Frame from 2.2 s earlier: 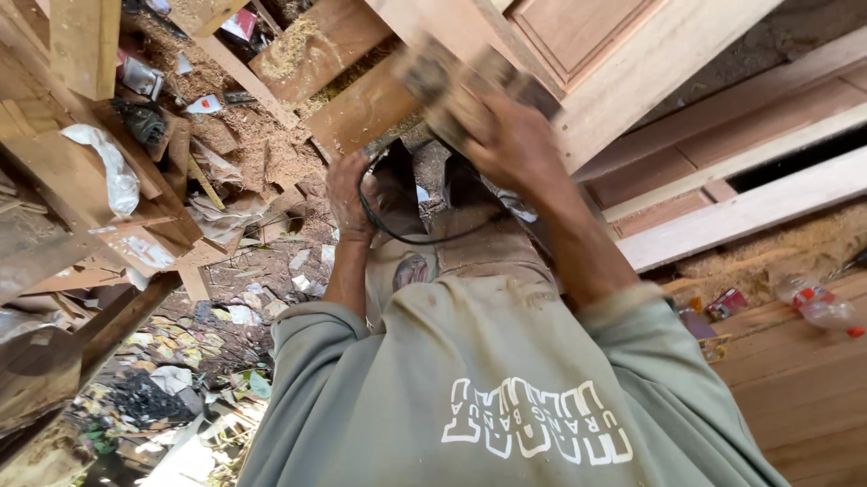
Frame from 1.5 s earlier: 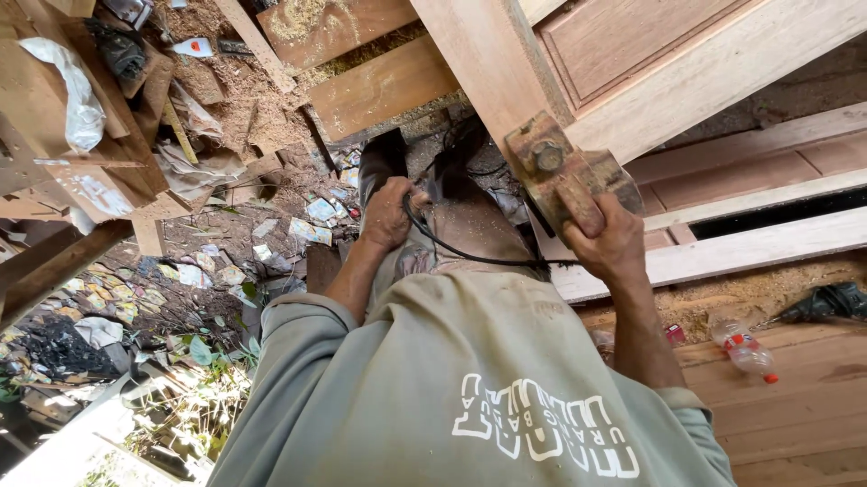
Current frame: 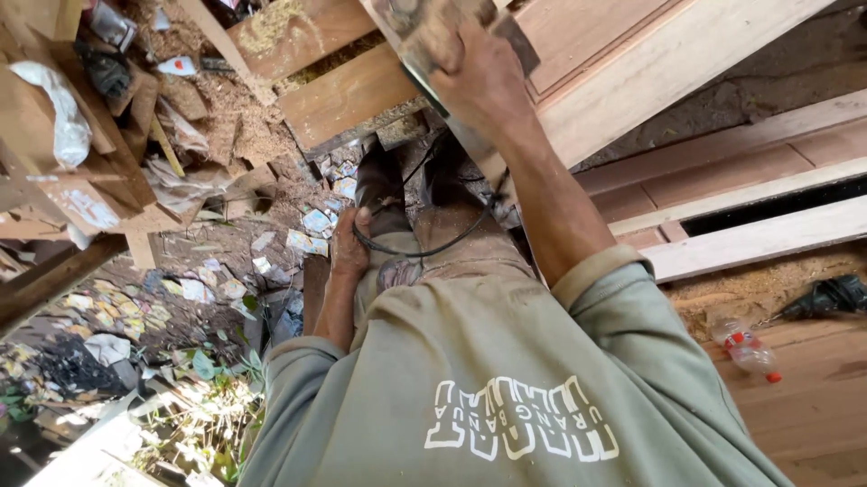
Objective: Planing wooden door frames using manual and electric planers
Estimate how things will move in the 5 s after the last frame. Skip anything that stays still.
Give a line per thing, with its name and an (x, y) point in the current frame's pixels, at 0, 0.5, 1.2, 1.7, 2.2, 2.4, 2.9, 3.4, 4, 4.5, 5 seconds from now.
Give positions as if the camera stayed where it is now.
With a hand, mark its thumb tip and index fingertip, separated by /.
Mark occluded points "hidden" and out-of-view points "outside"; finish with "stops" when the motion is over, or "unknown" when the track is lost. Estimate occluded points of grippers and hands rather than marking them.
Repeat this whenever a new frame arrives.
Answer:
worn electric hand planer: (450, 41) (547, 142) (625, 201) (635, 331) (652, 295) (676, 256) (747, 79) outside outside outside outside
black power cord: (423, 253) (449, 255) (481, 263) (512, 265) (502, 244) (507, 233) (519, 206) (654, 185) (669, 154) (794, 16) outside
left hand: (363, 208)/(368, 218) (390, 204)/(388, 208) (440, 197)/(440, 177) (506, 198)/(504, 131) (490, 181)/(495, 125) (481, 175)/(492, 130) (496, 170)/(495, 141) (568, 199)/(557, 211) (618, 155)/(606, 163) (716, 80)/(674, 99) (739, 13)/(681, 32)
right hand: (436, 84)/(455, 65) (543, 186)/(566, 176) (620, 235)/(636, 203) (639, 349)/(642, 360) (654, 311)/(657, 318) (678, 277)/(686, 281) (757, 122)/(784, 114) outside outside outside outside

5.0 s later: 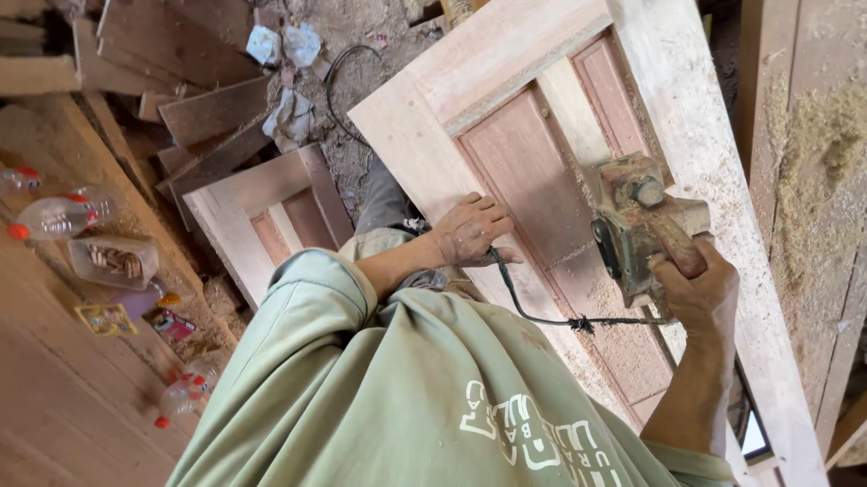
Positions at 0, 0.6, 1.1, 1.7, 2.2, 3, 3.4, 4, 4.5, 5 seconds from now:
worn electric hand planer: (650, 227) (694, 97) outside (533, 2) (410, 55) (562, 4) (488, 28) (457, 62) (525, 27) (430, 79)
black power cord: (535, 319) (598, 266) (615, 198) (614, 186) (612, 197) (608, 187) (608, 190) (609, 195) (609, 192) (606, 203)
left hand: (518, 266)/(503, 234) (551, 237)/(551, 206) (560, 221)/(564, 194) (555, 216)/(565, 194) (557, 223)/(571, 196) (556, 212)/(559, 189) (553, 210)/(563, 188) (566, 221)/(563, 192) (559, 212)/(560, 190) (563, 220)/(567, 190)
right hand: (658, 263)/(671, 275) (718, 125)/(734, 122) (670, 11)/outside (589, 23)/(578, 4) (453, 88)/(449, 65) (624, 21)/(618, 2) (537, 48)/(531, 34) (504, 93)/(503, 69) (574, 69)/(575, 39) (467, 118)/(465, 95)

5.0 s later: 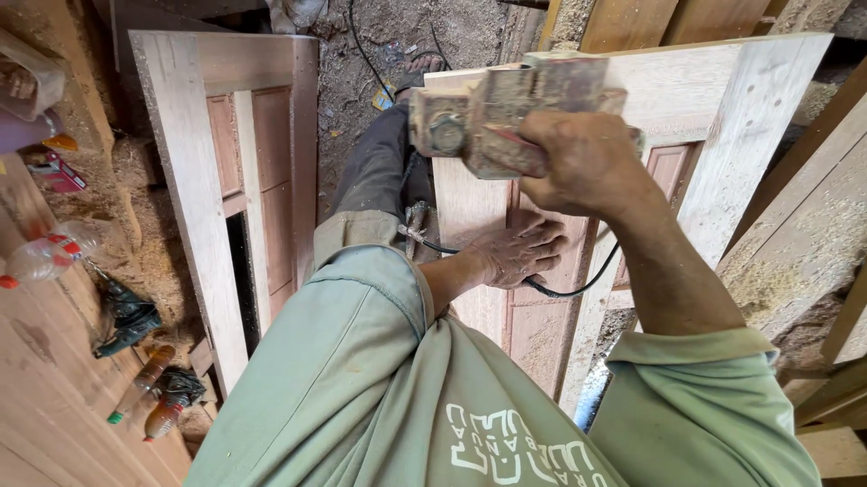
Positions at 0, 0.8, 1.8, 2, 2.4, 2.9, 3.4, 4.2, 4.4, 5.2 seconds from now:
worn electric hand planer: (512, 119) (594, 127) (611, 149) (553, 145) (643, 207) (568, 413) (486, 399) (544, 377) (565, 377) (612, 311)
black power cord: (585, 287) (593, 278) (601, 288) (590, 293) (561, 328) (480, 299) (441, 252) (455, 282) (477, 325) (494, 320)
left hand: (543, 282)/(558, 256) (537, 271)/(558, 252) (553, 269)/(574, 253) (549, 272)/(569, 256) (552, 295)/(559, 260) (516, 245)/(546, 196) (494, 166)/(547, 95) (488, 245)/(524, 222) (505, 264)/(536, 241) (505, 255)/(538, 241)
right hand: (527, 180)/(537, 155) (623, 181)/(625, 165) (641, 192)/(643, 184) (575, 200)/(581, 179) (640, 259)/(660, 218) (571, 438)/(589, 449) (482, 426)/(489, 420) (517, 395)/(528, 394) (541, 395)/(549, 394) (591, 341)/(603, 331)

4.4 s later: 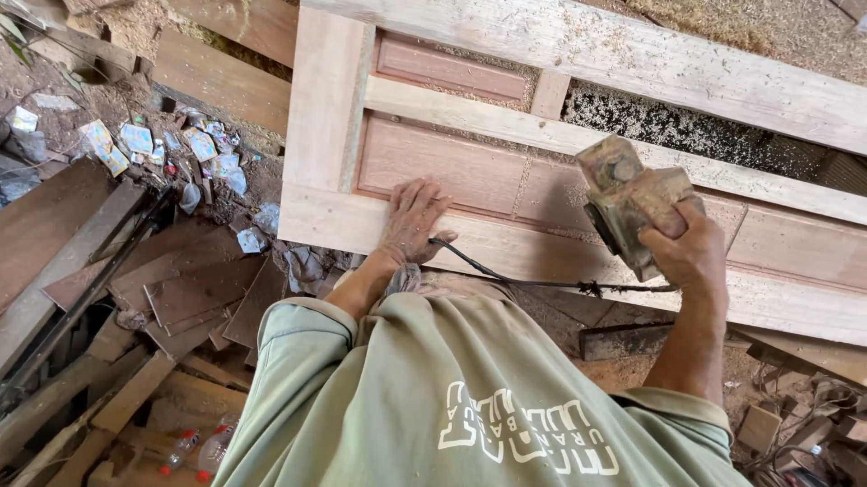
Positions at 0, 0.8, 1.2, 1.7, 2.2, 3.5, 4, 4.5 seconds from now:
worn electric hand planer: (637, 203) (563, 136) (553, 103) (564, 67) (610, 140) (566, 67) (560, 188) (541, 145)
black power cord: (508, 280) (517, 260) (513, 270) (512, 268) (496, 276) (418, 226) (398, 238) (390, 238)
left hand: (458, 236)/(450, 201) (458, 230)/(451, 199) (457, 227)/(449, 198) (455, 223)/(449, 197) (452, 224)/(443, 198) (350, 161)/(357, 137) (359, 147)/(360, 120) (361, 141)/(359, 116)
right hand: (639, 241)/(656, 227) (588, 169)/(588, 149) (576, 129)/(579, 108) (583, 84)/(591, 74) (618, 153)/(628, 146) (575, 65)/(589, 49) (570, 202)/(583, 203) (540, 157)/(548, 162)

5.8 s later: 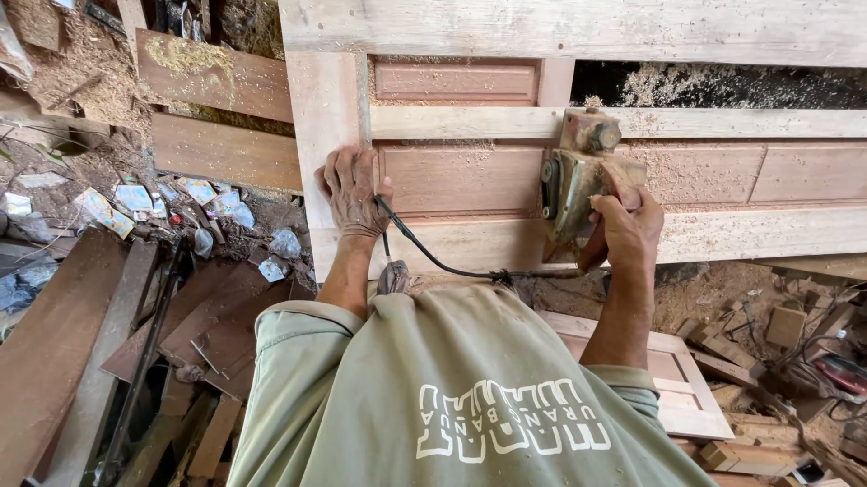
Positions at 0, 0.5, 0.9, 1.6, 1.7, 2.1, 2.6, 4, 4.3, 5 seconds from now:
worn electric hand planer: (589, 183) (598, 196) (634, 188) (582, 129) (560, 125) (486, 116) (367, 134) (615, 143) (570, 130) (379, 136)
black power cord: (440, 265) (458, 252) (517, 274) (563, 250) (561, 254) (557, 258) (552, 245) (571, 252) (566, 257) (549, 252)
left hand: (388, 179)/(373, 153) (393, 176)/(372, 149) (475, 213)/(461, 177) (503, 222)/(490, 190) (502, 222)/(490, 190) (505, 218)/(489, 191) (506, 216)/(495, 186) (510, 223)/(489, 205) (510, 220)/(489, 199) (500, 218)/(485, 203)
right hand: (595, 200)/(607, 198) (600, 210)/(629, 193) (652, 215)/(657, 202) (627, 152)/(620, 133) (604, 148)/(603, 132) (523, 141)/(519, 120) (398, 148)/(391, 128) (655, 169)/(656, 155) (616, 148)/(618, 142) (421, 150)/(419, 141)

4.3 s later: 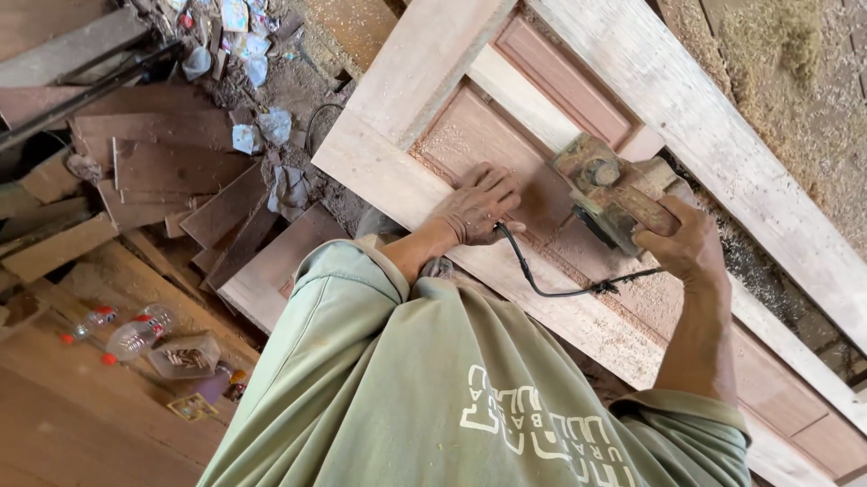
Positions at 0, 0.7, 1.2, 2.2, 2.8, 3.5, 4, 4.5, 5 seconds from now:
worn electric hand planer: (620, 193) (489, 58) (737, 214) (672, 111) (608, 46) (646, 38) (766, 224) (746, 189) (655, 60)
black power cord: (545, 295) (536, 280) (605, 267) (595, 253) (595, 250) (575, 242) (611, 258) (610, 236) (605, 247)
left hand: (523, 230)/(512, 203) (517, 222)/(510, 202) (554, 198)/(564, 160) (549, 191)/(561, 158) (556, 189)/(565, 157) (556, 186)/(569, 154) (551, 198)/(559, 156) (548, 196)/(556, 154) (555, 191)/(564, 154)
right hand: (646, 234)/(650, 230) (513, 101)/(518, 92) (749, 252)/(763, 235) (694, 158)/(700, 135) (626, 89)/(633, 69) (670, 73)/(668, 48) (784, 258)/(800, 240) (764, 231)/(772, 214) (689, 92)/(693, 80)

